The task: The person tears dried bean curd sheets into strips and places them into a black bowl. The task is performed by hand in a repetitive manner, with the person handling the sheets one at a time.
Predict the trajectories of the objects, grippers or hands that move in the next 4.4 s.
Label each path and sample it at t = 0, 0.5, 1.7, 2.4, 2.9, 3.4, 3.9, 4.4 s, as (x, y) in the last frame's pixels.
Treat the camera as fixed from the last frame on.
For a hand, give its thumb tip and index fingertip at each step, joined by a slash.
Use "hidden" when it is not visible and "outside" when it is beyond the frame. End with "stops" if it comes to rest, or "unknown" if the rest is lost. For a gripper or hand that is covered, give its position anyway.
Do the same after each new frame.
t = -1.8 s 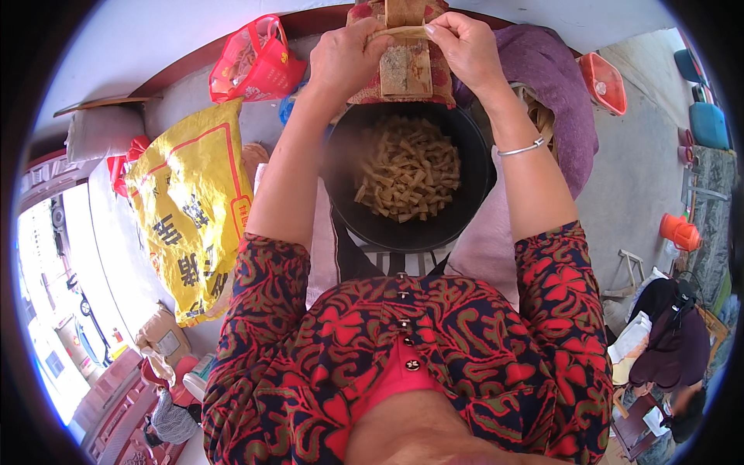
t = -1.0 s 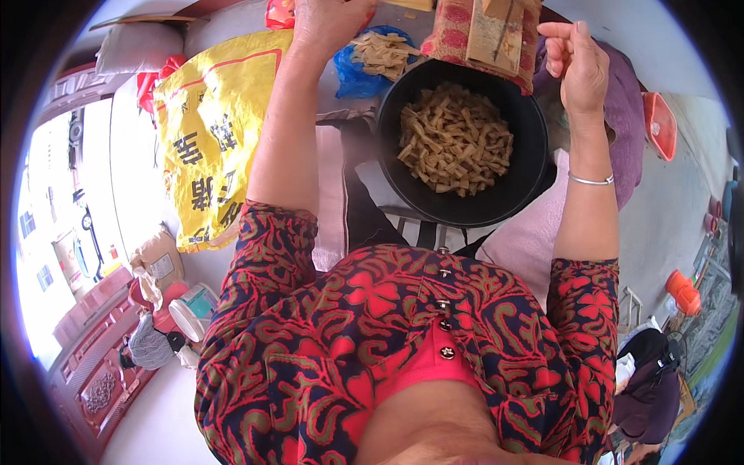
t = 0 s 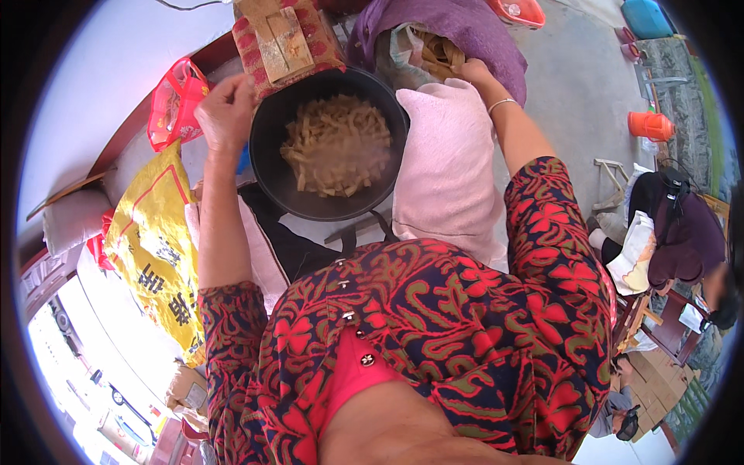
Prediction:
long dried bean curd strip: (456, 63) (488, 40) (416, 169) (356, 109) (439, 94) (366, 103) (364, 73) (365, 95)
left hand: (247, 80)/(249, 77) (328, 137)/(327, 136) (266, 157)/(271, 159) (258, 96)/(247, 92) (286, 70)/(271, 69) (371, 130)/(378, 120) (368, 155)/(350, 128) (356, 143)/(345, 117)
right hand: (449, 64)/(456, 72) outside/(482, 2) (241, 326)/(268, 309) outside/(360, 14) (356, 18)/(349, 35) (290, 31)/(287, 42) outside/(354, 0) outside/(314, 9)

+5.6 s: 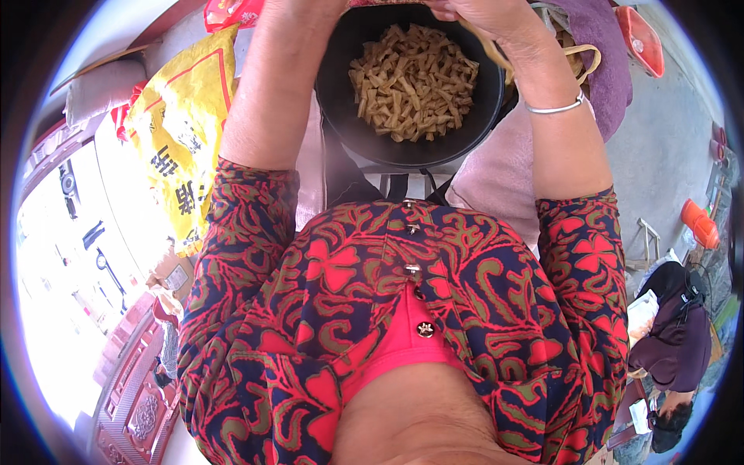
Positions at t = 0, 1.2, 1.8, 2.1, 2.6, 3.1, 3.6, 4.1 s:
long dried bean curd strip: (494, 52) (492, 54) (493, 46) (482, 12) outside (489, 11) (510, 18) (527, 35)
right hand: outside outside outside outside outside outside/(461, 3) outside outside

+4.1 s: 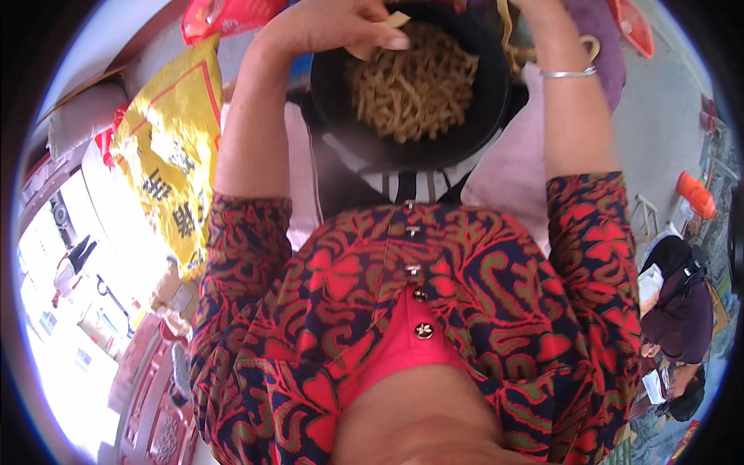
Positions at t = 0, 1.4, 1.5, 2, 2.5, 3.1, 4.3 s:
long dried bean curd strip: (506, 23) (502, 74) (499, 73) (489, 83) (514, 71) (522, 74) (498, 58)
left hand: (386, 38)/(376, 35) (401, 20)/(399, 41) (403, 11)/(404, 37) (434, 25)/(406, 78) (423, 90)/(402, 88) (412, 86)/(411, 80) (405, 2)/(366, 40)
right hand: outside (395, 30)/(421, 32) (398, 32)/(435, 28) (442, 67)/(456, 61) outside/(466, 9) (432, 7)/(451, 7) outside

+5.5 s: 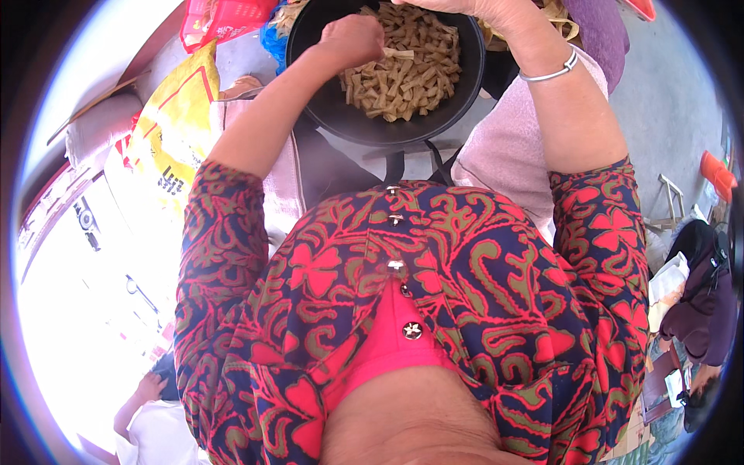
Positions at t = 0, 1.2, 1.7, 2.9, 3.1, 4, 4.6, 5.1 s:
long dried bean curd strip: (493, 33) outside (403, 4) (351, 10) outside outside outside outside
left hand: (375, 55)/(375, 42) (371, 1)/(341, 33) (374, 23)/(362, 48) (346, 27)/(351, 35) (349, 20)/(350, 38) outside outside outside
right hand: outside outside/(404, 2) (401, 12)/(443, 3) (355, 42)/(360, 21) (350, 38)/(359, 18) outside outside outside

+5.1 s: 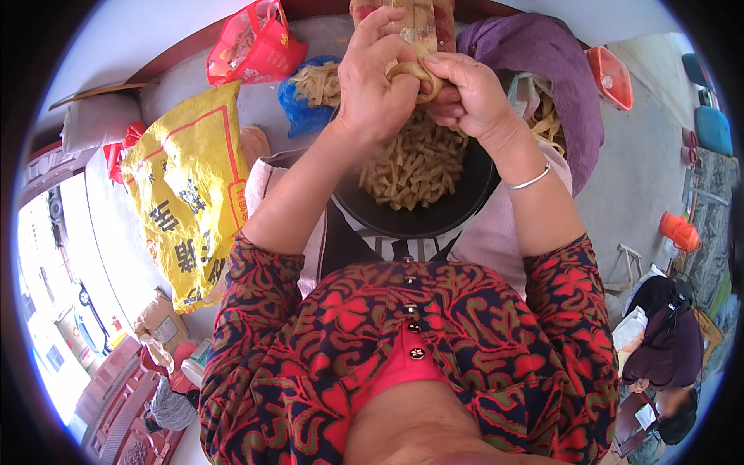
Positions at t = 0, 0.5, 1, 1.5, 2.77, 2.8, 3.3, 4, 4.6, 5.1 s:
long dried bean curd strip: (423, 79) (419, 73) (423, 64) (434, 82) (377, 70) (373, 70) (419, 49) (410, 74) (421, 65) (424, 84)
left hand: (397, 64)/(411, 57) (402, 58)/(399, 60) (421, 77)/(407, 90) (395, 79)/(391, 80) (238, 2)/(271, 12) (237, 9)/(275, 14) (402, 68)/(415, 49) (392, 45)/(388, 46) (397, 59)/(377, 86) (410, 93)/(406, 68)
right hand: (426, 59)/(425, 79) (430, 78)/(421, 71) (432, 66)/(423, 70) (444, 79)/(447, 88) (396, 72)/(385, 87) (402, 70)/(387, 85) (404, 64)/(405, 73) (416, 75)/(411, 74) (446, 56)/(431, 55) (431, 81)/(437, 89)

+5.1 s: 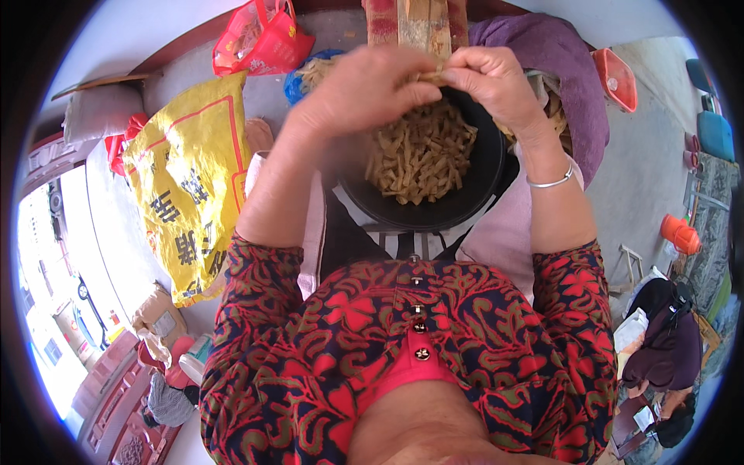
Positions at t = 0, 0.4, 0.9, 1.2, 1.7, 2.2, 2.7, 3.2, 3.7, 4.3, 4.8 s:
long dried bean curd strip: (437, 77) (435, 17) (411, 45) (389, 58) (427, 34) (420, 60) (427, 50) (442, 52) (439, 79) (471, 84) (396, 55)
left hand: (424, 85)/(419, 61) (409, 26)/(398, 20) (427, 46)/(428, 64) outside/(327, 1) (423, 48)/(438, 30) (402, 55)/(413, 55) (405, 45)/(404, 43) (369, 30)/(345, 68) (417, 88)/(410, 83) (422, 58)/(408, 55) outside/(333, 1)
right hand: (445, 74)/(450, 82) (448, 16)/(454, 24) (423, 36)/(415, 58) (401, 58)/(391, 81) (416, 55)/(417, 41) (430, 66)/(421, 70) (447, 50)/(429, 46) (474, 54)/(461, 56) (451, 70)/(454, 77) (437, 36)/(436, 47) (439, 61)/(435, 78)

